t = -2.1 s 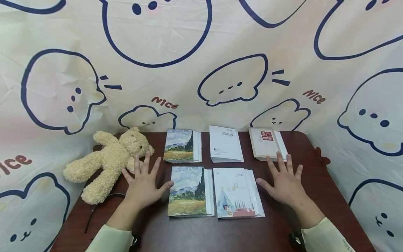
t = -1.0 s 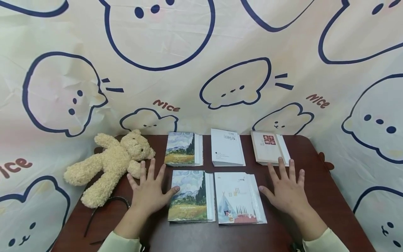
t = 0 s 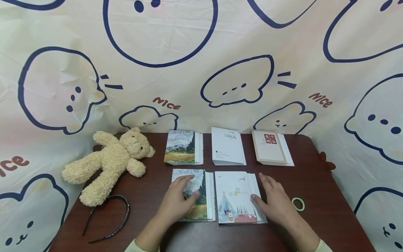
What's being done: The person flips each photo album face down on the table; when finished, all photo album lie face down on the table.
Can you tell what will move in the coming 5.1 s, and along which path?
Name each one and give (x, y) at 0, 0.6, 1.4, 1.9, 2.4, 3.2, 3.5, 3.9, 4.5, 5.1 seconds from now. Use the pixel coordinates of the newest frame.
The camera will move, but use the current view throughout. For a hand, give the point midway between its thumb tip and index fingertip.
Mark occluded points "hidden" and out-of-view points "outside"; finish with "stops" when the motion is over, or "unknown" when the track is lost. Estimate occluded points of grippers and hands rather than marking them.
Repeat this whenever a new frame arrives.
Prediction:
white and blue photo album with tent illustration: (239, 197) (239, 197) (238, 197) (237, 197) (236, 197) (233, 195) (232, 193) (231, 191) (227, 189) (221, 188)
left hand: (193, 184) (206, 189) (215, 193) (217, 194) (214, 192) (208, 188) (208, 187) (210, 187) (210, 187) (209, 183)
right hand: (252, 185) (247, 191) (244, 194) (244, 196) (243, 196) (239, 194) (237, 193) (234, 192) (230, 191) (224, 189)

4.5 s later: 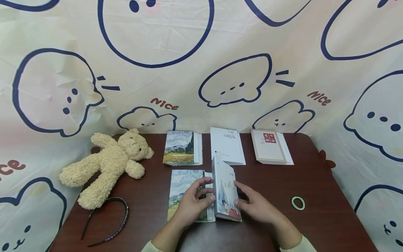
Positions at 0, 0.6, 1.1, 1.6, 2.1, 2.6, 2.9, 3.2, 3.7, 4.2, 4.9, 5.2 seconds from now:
white and blue photo album with tent illustration: (226, 190) (221, 188) (218, 187) (220, 186) (227, 185) (234, 186) (238, 186) (240, 186) (245, 188) (247, 190) (247, 192) (247, 193)
left hand: (209, 187) (209, 184) (209, 183) (213, 182) (218, 185) (224, 190) (229, 195) (231, 197) (232, 202) (233, 204) stops
right hand: (229, 191) (223, 189) (220, 189) (223, 187) (229, 181) (237, 179) (242, 179) (246, 180) (255, 181) (260, 185) (260, 188) (260, 190)

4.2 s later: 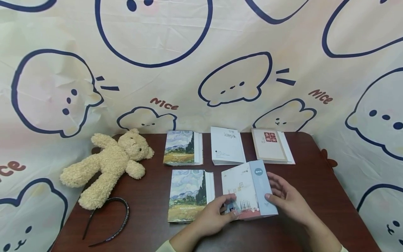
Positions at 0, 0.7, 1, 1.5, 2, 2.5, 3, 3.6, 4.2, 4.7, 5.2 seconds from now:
left hand: (233, 204) (233, 207) (234, 207) (231, 204) (229, 202) (220, 199) (209, 194) (191, 189) (177, 186) (172, 188) (169, 189)
right hand: (261, 184) (261, 187) (261, 190) (258, 192) (255, 189) (241, 188) (226, 188) (213, 190) (201, 195) (196, 197) (192, 199)

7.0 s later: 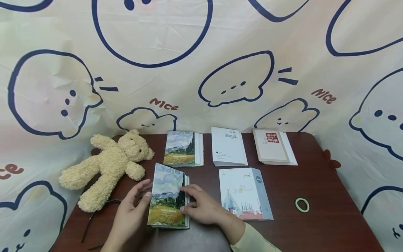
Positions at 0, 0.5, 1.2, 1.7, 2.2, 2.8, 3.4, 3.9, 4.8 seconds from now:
green photo album with landscape painting: (169, 197) (171, 197) (170, 196) (173, 196) (179, 195) (191, 194) (197, 195) (199, 197) (192, 200)
left hand: (147, 185) (151, 186) (156, 183) (162, 183) (172, 186) (182, 189) (191, 192) (194, 195) (190, 200)
right hand: (175, 198) (172, 198) (171, 199) (174, 196) (181, 188) (193, 185) (204, 187) (209, 189) (201, 197)

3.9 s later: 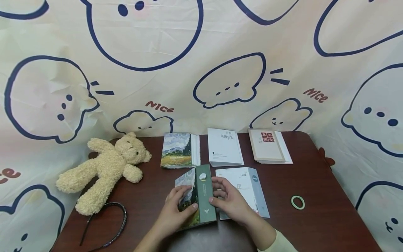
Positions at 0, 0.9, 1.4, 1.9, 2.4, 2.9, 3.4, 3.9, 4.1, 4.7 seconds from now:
green photo album with landscape painting: (196, 197) (189, 200) (184, 201) stops
left hand: (191, 195) (187, 200) (185, 202) (185, 199) (179, 185) (170, 173) (161, 164) (160, 160) stops
right hand: (205, 189) (198, 197) (197, 199) (198, 198) (196, 185) (189, 174) (183, 166) (181, 164) stops

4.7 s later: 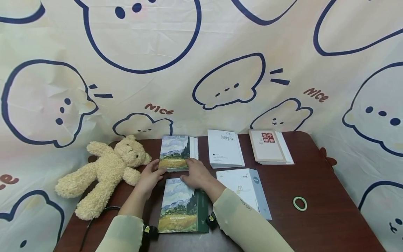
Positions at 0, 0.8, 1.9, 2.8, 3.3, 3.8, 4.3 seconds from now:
green photo album with landscape painting: (178, 153) (172, 151) (169, 149) (167, 146) (170, 147) (175, 146) (180, 147)
left hand: (158, 163) (152, 159) (155, 153) (160, 152) (161, 152) (166, 159) (170, 164)
right hand: (179, 167) (176, 167) (168, 166) (166, 160) (168, 154) (174, 152) (180, 151)

